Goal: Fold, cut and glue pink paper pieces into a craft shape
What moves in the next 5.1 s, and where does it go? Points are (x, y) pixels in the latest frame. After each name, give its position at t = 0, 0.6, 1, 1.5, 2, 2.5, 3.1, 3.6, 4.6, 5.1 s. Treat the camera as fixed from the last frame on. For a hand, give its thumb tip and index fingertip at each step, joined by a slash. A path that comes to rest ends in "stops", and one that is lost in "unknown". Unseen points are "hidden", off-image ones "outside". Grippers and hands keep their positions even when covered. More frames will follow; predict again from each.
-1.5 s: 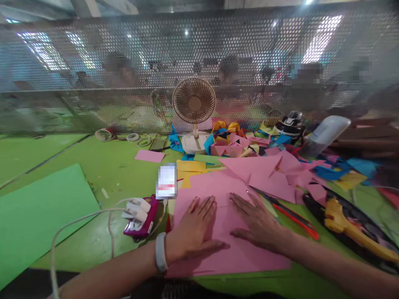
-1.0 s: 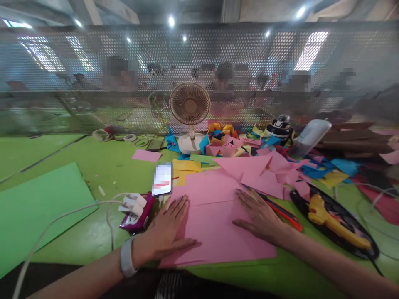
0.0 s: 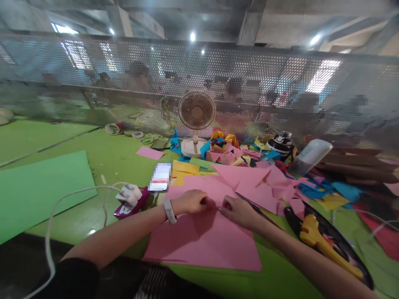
folded pink paper piece: (217, 197) (215, 196) (212, 196) (206, 198) (205, 196) (204, 191) (204, 192) (215, 197) (209, 193) (210, 193)
left hand: (211, 208)/(206, 207) (217, 211)/(205, 216) (209, 210)/(195, 215) (194, 206)/(178, 216) (190, 195)/(180, 207) (206, 226)/(207, 199) (205, 227)/(207, 198) (206, 226)/(208, 198) (201, 202)/(205, 203) (199, 198)/(200, 199)
right hand: (221, 209)/(226, 212) (220, 208)/(225, 211) (219, 208)/(225, 211) (218, 209)/(225, 212) (219, 209)/(226, 213) (209, 206)/(215, 215) (206, 207)/(212, 213) (236, 211)/(244, 218) (218, 207)/(218, 208) (217, 202)/(219, 205)

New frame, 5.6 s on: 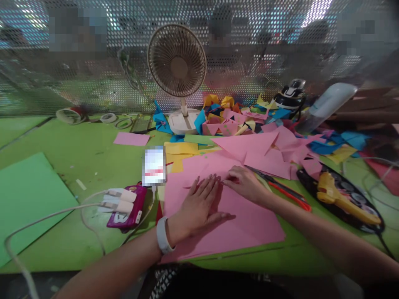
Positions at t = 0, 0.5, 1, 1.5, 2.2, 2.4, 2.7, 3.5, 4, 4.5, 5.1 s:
right hand: (224, 181)/(228, 184) (225, 181)/(229, 184) (228, 180)/(233, 182) (240, 174)/(246, 178) (220, 212)/(220, 180) (221, 213)/(219, 182) (221, 213)/(219, 182) (239, 208)/(235, 182) (224, 187)/(230, 191) (223, 190)/(232, 190) (238, 186)/(246, 187)

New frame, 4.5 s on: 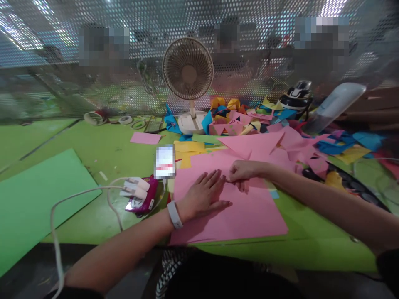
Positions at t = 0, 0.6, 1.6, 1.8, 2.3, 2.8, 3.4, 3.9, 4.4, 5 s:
folded pink paper piece: (223, 171) (224, 171) (223, 171) (223, 170) (217, 172) (213, 171) (224, 166) stops
right hand: (227, 184)/(236, 184) (242, 180)/(250, 182) (226, 183)/(236, 183) (225, 183)/(237, 182) (225, 182)/(237, 183) (226, 182)/(237, 183) (281, 183)/(278, 180) (298, 187)/(290, 181) (288, 187)/(280, 178) (241, 181)/(242, 177)

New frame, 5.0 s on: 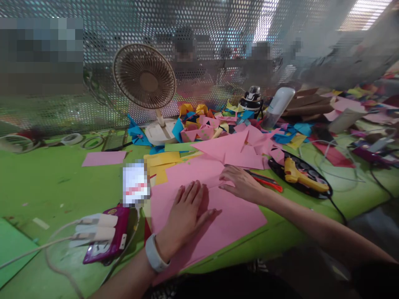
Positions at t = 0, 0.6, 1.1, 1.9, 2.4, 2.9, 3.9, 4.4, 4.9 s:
folded pink paper piece: (203, 178) (196, 176) (200, 184) (216, 217) (202, 172) (191, 186) (206, 204) (200, 189) (198, 185)
left hand: (212, 213)/(206, 186) (198, 188)/(203, 190) (201, 191)/(200, 204) (214, 207)/(202, 222) unknown
right hand: (222, 186)/(222, 182) (219, 190)/(221, 192) (221, 204)/(206, 207) (213, 182)/(213, 185) (219, 166)/(215, 165) (216, 219)/(196, 200) (212, 178)/(216, 187) (214, 172)/(216, 182) (217, 166)/(218, 173)

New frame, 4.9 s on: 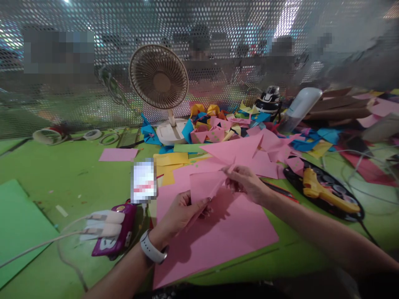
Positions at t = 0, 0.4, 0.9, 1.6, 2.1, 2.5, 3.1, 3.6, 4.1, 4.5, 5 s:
folded pink paper piece: (204, 190) (205, 177) (196, 179) (207, 195) (205, 200) (207, 202) (208, 201) (211, 201) (208, 201) (202, 189) (209, 190)
left hand: (210, 200)/(209, 203) (198, 187)/(197, 189) (192, 184)/(194, 187) (198, 189)/(199, 199) (208, 197)/(215, 196) (205, 200)/(216, 204) (210, 201)/(216, 207) (209, 200)/(218, 208) (209, 202)/(217, 209) (190, 190)/(196, 182) (194, 192)/(200, 182)
right hand: (226, 172)/(226, 179) (228, 169)/(230, 175) (225, 188)/(214, 189) (221, 229)/(202, 237) (212, 218)/(206, 214) (211, 205)/(211, 208) (213, 208)/(212, 209) (213, 209)/(214, 209) (211, 209)/(212, 210) (222, 181)/(222, 167) (211, 194)/(208, 193)

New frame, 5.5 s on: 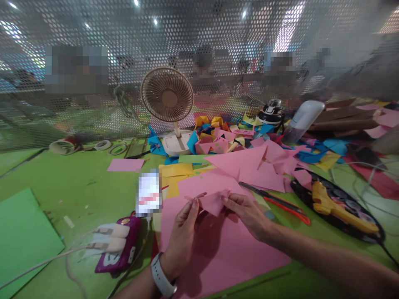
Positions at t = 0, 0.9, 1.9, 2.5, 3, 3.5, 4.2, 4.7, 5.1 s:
left hand: (202, 203)/(206, 196) (219, 216)/(218, 202) (211, 213)/(203, 201) (212, 213)/(214, 219) (206, 210)/(206, 210) (204, 208)/(204, 210) (208, 210)/(209, 212) (192, 199)/(197, 201) (201, 203)/(202, 209)
right hand: (223, 198)/(220, 207) (220, 205)/(223, 210) (222, 208)/(231, 215) (217, 218)/(220, 226) (217, 220)/(221, 228) (217, 219)/(221, 226) (218, 216)/(221, 223) (225, 207)/(224, 211) (227, 204)/(225, 206)

